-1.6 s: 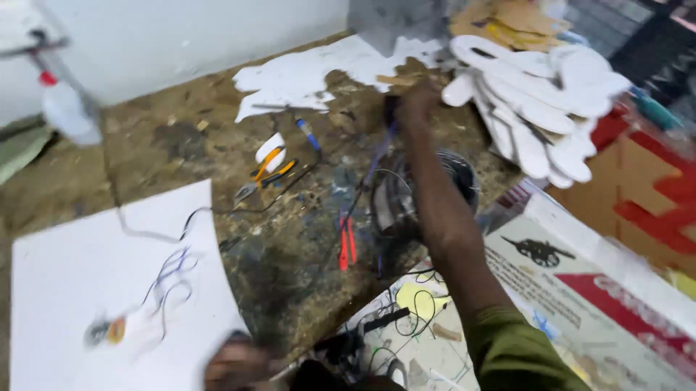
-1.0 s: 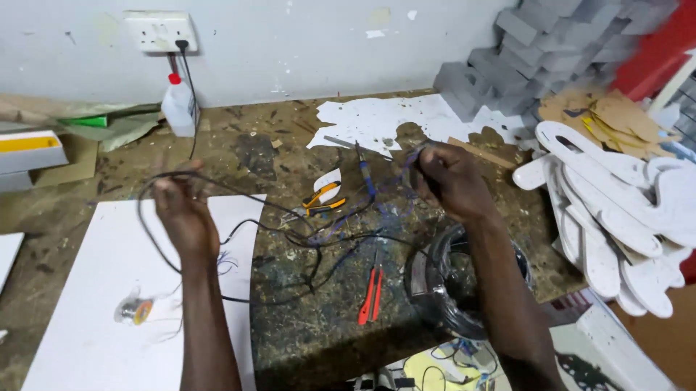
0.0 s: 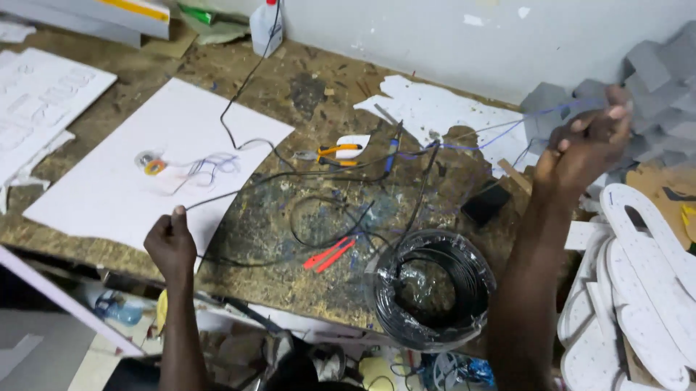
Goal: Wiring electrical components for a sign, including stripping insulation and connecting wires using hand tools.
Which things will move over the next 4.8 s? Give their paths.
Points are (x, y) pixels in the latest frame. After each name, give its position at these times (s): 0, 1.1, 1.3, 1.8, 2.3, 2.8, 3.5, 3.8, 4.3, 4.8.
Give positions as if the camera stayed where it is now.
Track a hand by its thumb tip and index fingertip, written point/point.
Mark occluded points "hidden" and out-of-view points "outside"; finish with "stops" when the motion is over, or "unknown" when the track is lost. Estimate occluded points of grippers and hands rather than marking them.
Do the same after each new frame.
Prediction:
black cable with exposed blue and brown wires: (348, 177) (361, 202) (349, 199) (257, 203) (201, 195) (218, 205) (224, 249) (261, 293) (225, 357) (207, 359)
left hand: (176, 203)/(175, 237) (358, 222)/(361, 202) (351, 233)/(361, 205) (216, 180)/(210, 169) (190, 196)/(181, 192) (212, 206)/(216, 199) (225, 247)/(224, 251) (260, 301)/(263, 305) (111, 302)/(121, 313) (58, 317)/(58, 319)
right hand: (628, 105)/(615, 87) (409, 107)/(390, 83) (387, 94)/(366, 64) (340, 173)/(332, 158) (209, 209)/(218, 184) (241, 205)/(241, 201) (229, 258)/(229, 252) (269, 307)/(265, 297) outside (465, 389)/(454, 386)

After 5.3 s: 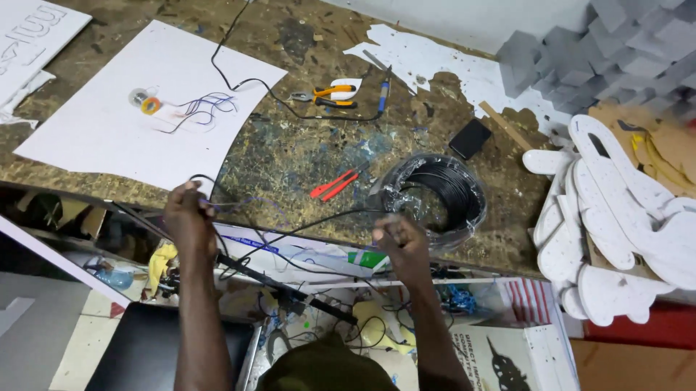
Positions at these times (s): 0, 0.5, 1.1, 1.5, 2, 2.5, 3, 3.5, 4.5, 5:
black cable with exposed blue and brown wires: (266, 241) (264, 233) (275, 253) (287, 235) (280, 224) (276, 223) (275, 225) stops
red utility knife: (334, 185) (334, 185) (326, 198) (331, 173) (293, 235) (290, 233) (286, 236) (285, 227) (293, 236) (291, 238)
left hand: (185, 182)/(189, 181) (242, 197)/(249, 197) (268, 232)/(270, 207) (285, 224)/(284, 200) (276, 226)/(277, 207) (273, 225)/(278, 199) (268, 229)/(278, 200) (273, 225)/(277, 201) (264, 224)/(263, 206) (264, 224)/(261, 209)
right hand: (382, 232)/(382, 219) (367, 286)/(359, 274) (323, 181)/(335, 160) (326, 186)/(335, 165) (294, 253)/(298, 240) (295, 244)/(299, 230) (296, 249)/(297, 230) (299, 246)/(298, 228) (283, 245)/(292, 230) (289, 250)/(293, 234)

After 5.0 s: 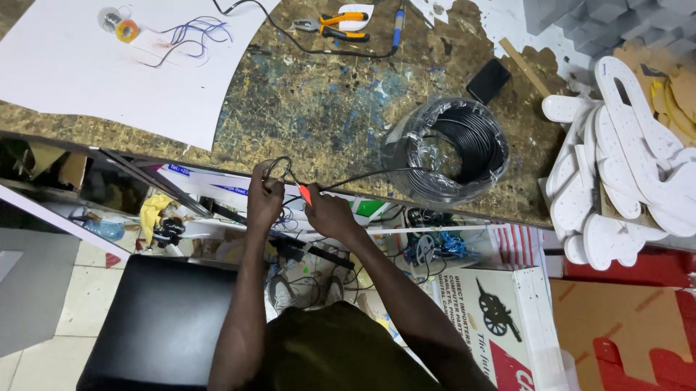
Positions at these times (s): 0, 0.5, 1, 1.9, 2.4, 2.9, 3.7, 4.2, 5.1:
black cable with exposed blue and brown wires: (285, 182) (284, 175) (284, 184) (271, 225) (308, 225) (292, 226) (400, 290) (334, 219) (300, 113)
red utility knife: (306, 194) (306, 197) (302, 194) (321, 112) stops
left hand: (278, 180)/(273, 164) (278, 179)/(271, 163) (274, 182)/(278, 170) (237, 192)/(243, 181) (297, 222)/(301, 215) (179, 204)/(181, 211) (390, 285)/(400, 272) (260, 185)/(265, 187) (300, 60)/(309, 71)
right hand: (307, 207)/(309, 191) (305, 208)/(308, 188) (305, 205)/(308, 188) (338, 201)/(333, 199) (351, 233)/(357, 201) (404, 231)/(407, 250) (414, 298)/(402, 302) (405, 233)/(391, 249) (332, 42)/(328, 18)

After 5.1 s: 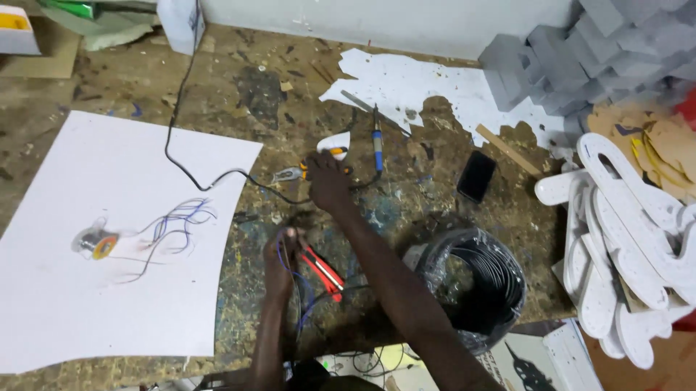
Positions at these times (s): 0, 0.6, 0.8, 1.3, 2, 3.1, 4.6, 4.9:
black cable with exposed blue and brown wires: (299, 285) (283, 299) (286, 316) outside outside outside outside outside
orange-handled pliers: (306, 171) (325, 196) (331, 256) (389, 378) outside outside (334, 326) (303, 280)
left hand: (290, 229)/(300, 234) (278, 240)/(279, 241) (281, 262)/(286, 261) (367, 377)/(369, 381) outside outside outside outside
right hand: (315, 183)/(307, 161) (321, 194)/(324, 210) (329, 275)/(317, 258) outside/(400, 363) outside outside (327, 356)/(326, 317) (295, 310)/(304, 275)

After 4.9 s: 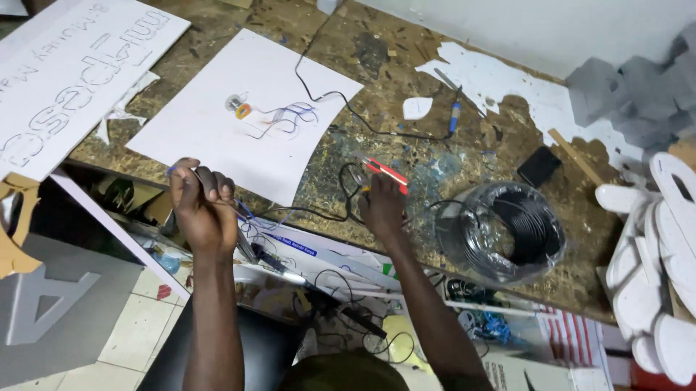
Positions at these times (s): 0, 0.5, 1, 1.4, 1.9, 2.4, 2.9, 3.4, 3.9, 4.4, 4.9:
black cable with exposed blue and brown wires: (266, 212) (249, 217) (326, 235) (370, 239) (388, 228) (418, 226) (417, 282) (430, 273) (429, 272) (433, 316) (381, 291)
orange-handled pliers: (365, 188) (387, 211) stops
left hand: (180, 167)/(192, 162) (73, 227)/(92, 213) (347, 257)/(337, 250) (375, 231)/(358, 216) (416, 201)/(411, 191) (407, 225)/(428, 217) (405, 250)/(411, 263) (404, 300)/(410, 285) (349, 248)/(357, 248) (244, 239)/(247, 222) (363, 272)/(370, 254)
right hand: (354, 202)/(368, 181) (374, 216)/(365, 211) (405, 206)/(390, 200) (397, 262)/(381, 261) (395, 254)/(388, 240) (447, 239)/(429, 245) (447, 297)/(421, 281) (452, 263)/(423, 250) (540, 293)/(540, 294) outside (423, 317)/(408, 313)

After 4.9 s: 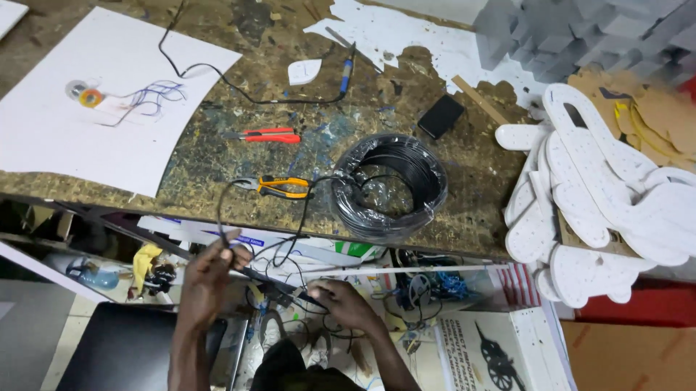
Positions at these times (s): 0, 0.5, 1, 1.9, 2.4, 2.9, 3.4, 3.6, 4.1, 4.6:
black cable with exposed blue and brown wires: (261, 272) (221, 241) (190, 210) (265, 224) (270, 239) (226, 176) (243, 197) (246, 201) (235, 201) (215, 194)
orange-handled pliers: (273, 186) (265, 188) (293, 158) (293, 223) (292, 219) (310, 175) (268, 194) (266, 205) (240, 231) (322, 284)
left hand: (227, 255)/(238, 234) (213, 250)/(223, 254) (185, 211)/(189, 208) (257, 207)/(263, 210) (266, 214)/(265, 205) (108, 230)/(137, 214) (249, 224)/(270, 215) (252, 223)/(249, 199) (203, 179)/(210, 168) (95, 140)/(110, 134)
right hand: (315, 290)/(308, 288) (276, 203)/(277, 179) (290, 162)/(287, 153) (294, 237)/(292, 215) (290, 233)/(291, 210) (302, 180)/(307, 182) (268, 220)/(290, 197) (267, 225)/(289, 202) (241, 252)/(254, 224) (320, 303)/(308, 262)

